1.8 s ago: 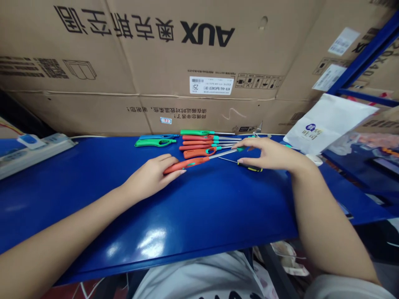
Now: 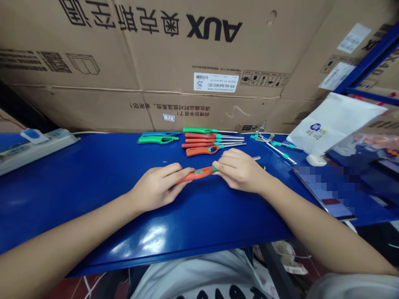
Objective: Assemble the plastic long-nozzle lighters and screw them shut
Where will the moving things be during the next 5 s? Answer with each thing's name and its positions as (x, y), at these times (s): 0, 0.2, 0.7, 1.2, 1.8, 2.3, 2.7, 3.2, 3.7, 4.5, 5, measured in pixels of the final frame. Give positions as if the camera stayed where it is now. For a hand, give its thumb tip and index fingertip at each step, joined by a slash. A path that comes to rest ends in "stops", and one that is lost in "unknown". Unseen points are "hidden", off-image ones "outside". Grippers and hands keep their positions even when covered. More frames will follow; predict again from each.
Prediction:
orange long-nozzle lighter: (204, 172) (205, 172) (207, 159) (208, 149) (212, 150) (209, 151) stops
green lighter shell half: (157, 139) (157, 139) (157, 139) (157, 139) (157, 139) (157, 139) (160, 139) (197, 157) (208, 185) (210, 192) (211, 198)
green lighter shell half: (157, 141) (157, 141) (157, 141) (157, 141) (157, 141) (157, 141) (160, 142) (196, 160) (207, 188) (204, 178) (205, 179)
left hand: (187, 181)/(194, 171) (186, 180)/(193, 171) (195, 167)/(201, 155) (198, 140)/(199, 133) (207, 150)/(207, 135) (195, 143)/(197, 137) (153, 146)/(158, 139) (188, 167)/(187, 165) (195, 192)/(201, 181) (187, 185)/(203, 178) (193, 190)/(203, 182)
right hand: (216, 172)/(211, 171) (216, 171)/(212, 170) (224, 154)/(221, 149) (233, 163)/(231, 158) (242, 162)/(233, 159) (239, 162)/(233, 159) (236, 162)/(232, 159) (218, 162)/(216, 155) (221, 183)/(222, 183) (225, 196)/(229, 193) (222, 193)/(214, 186)

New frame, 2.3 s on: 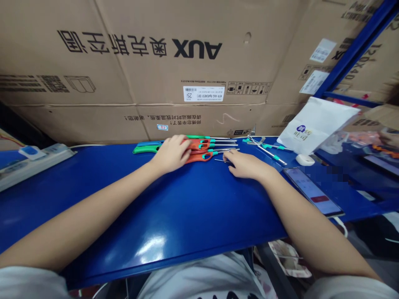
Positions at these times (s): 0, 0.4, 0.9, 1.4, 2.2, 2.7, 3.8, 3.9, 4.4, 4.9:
green lighter shell half: (148, 149) (154, 149) (186, 165) (199, 190) (198, 197) (200, 203) (197, 198) (197, 198) (199, 200) (202, 199)
green lighter shell half: (148, 151) (154, 151) (186, 167) (198, 194) (194, 184) (196, 184) (197, 184) (198, 184) (200, 183) (202, 183)
left hand: (188, 150)/(190, 144) (148, 155)/(153, 148) (181, 174)/(181, 172) (189, 198)/(195, 187) (181, 191)/(196, 183) (187, 196)/(197, 188) (184, 195)/(196, 189) (184, 195)/(196, 189) (185, 195)/(197, 189) (192, 205)/(206, 193)
right hand: (232, 166)/(226, 163) (228, 166)/(225, 163) (208, 168)/(208, 161) (214, 188)/(215, 187) (217, 200)/(221, 196) (215, 198)/(207, 191) (215, 192)/(214, 191) (215, 193)/(214, 191) (255, 150)/(257, 146) (260, 153)/(261, 147)

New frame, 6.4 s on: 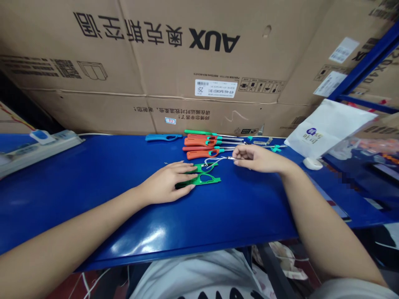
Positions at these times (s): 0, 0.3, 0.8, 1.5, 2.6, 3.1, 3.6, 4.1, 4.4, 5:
metal nozzle tube with igniter wires: (234, 159) (220, 170) (223, 174) (225, 178) (223, 178) (221, 175) (220, 179) (217, 184) stops
left hand: (193, 186)/(200, 177) (196, 182)/(197, 173) (194, 178)/(197, 172) (195, 177)/(199, 174) (195, 178)/(199, 177) (195, 179)/(200, 179) (196, 180)/(200, 179) stops
right hand: (234, 165)/(236, 162) (218, 171)/(224, 173) (220, 172)/(224, 181) (222, 183)/(224, 182) (222, 180)/(223, 180) (221, 176)/(219, 178) (221, 181)/(218, 182) (215, 187)/(213, 186) (218, 189)/(213, 190) (210, 189)/(209, 187)

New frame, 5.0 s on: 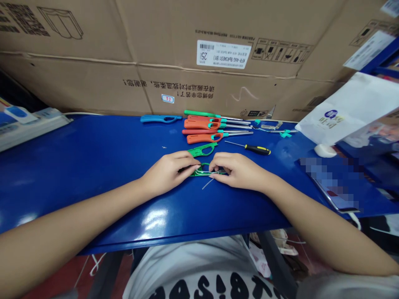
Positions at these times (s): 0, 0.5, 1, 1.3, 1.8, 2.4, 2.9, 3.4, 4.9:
metal nozzle tube with igniter wires: (221, 172) (222, 173) (210, 173) (210, 174) (211, 174) (213, 175) stops

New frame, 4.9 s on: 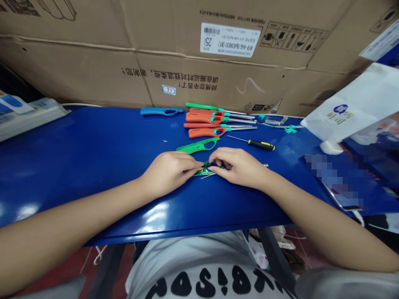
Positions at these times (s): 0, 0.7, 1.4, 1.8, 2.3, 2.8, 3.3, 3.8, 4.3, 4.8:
green lighter shell half: (201, 172) (209, 172) (202, 179) (201, 180) (201, 181) (196, 179) (198, 183) (200, 182) (199, 181) (197, 180)
metal nozzle tube with igniter wires: (215, 172) (216, 172) (225, 176) (225, 177) (224, 177) (216, 181) (215, 181) (227, 177) (225, 176) (225, 173)
left hand: (201, 168)/(205, 169) (194, 179)/(208, 167) (203, 182)/(209, 181) (202, 184)/(205, 185) (205, 183)/(205, 184) (204, 181)/(209, 182) (205, 182)/(207, 174) (206, 184)/(207, 174) (204, 181)/(206, 172) (201, 172)/(206, 170)
right hand: (211, 169)/(211, 168) (214, 166)/(209, 170) (226, 181)/(220, 183) (220, 181)/(219, 184) (218, 179)/(217, 184) (220, 178)/(216, 183) (219, 179)/(215, 184) (227, 177)/(228, 176) (224, 178)/(228, 176) (222, 178)/(220, 173)

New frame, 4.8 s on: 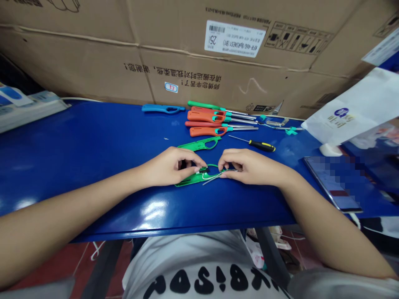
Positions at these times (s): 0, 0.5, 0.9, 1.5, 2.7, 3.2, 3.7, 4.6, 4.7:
metal nozzle tube with igniter wires: (225, 172) (226, 172) (224, 175) (222, 176) (223, 176) (223, 176) (224, 176) (240, 171) (240, 171)
left hand: (202, 171)/(207, 169) (202, 172)/(206, 168) (200, 174)/(203, 170) (200, 175)/(204, 171) (196, 174)/(204, 173) (197, 175)/(204, 173) (199, 173)/(204, 173) (203, 181)/(206, 180) (203, 179)/(206, 178)
right hand: (222, 177)/(220, 172) (225, 177)/(220, 177) (222, 184)/(220, 181) (219, 175)/(222, 175) (223, 175)/(223, 178) (226, 175)/(223, 174) (226, 175)/(222, 177) (278, 137)/(282, 127) (281, 139)/(283, 130)

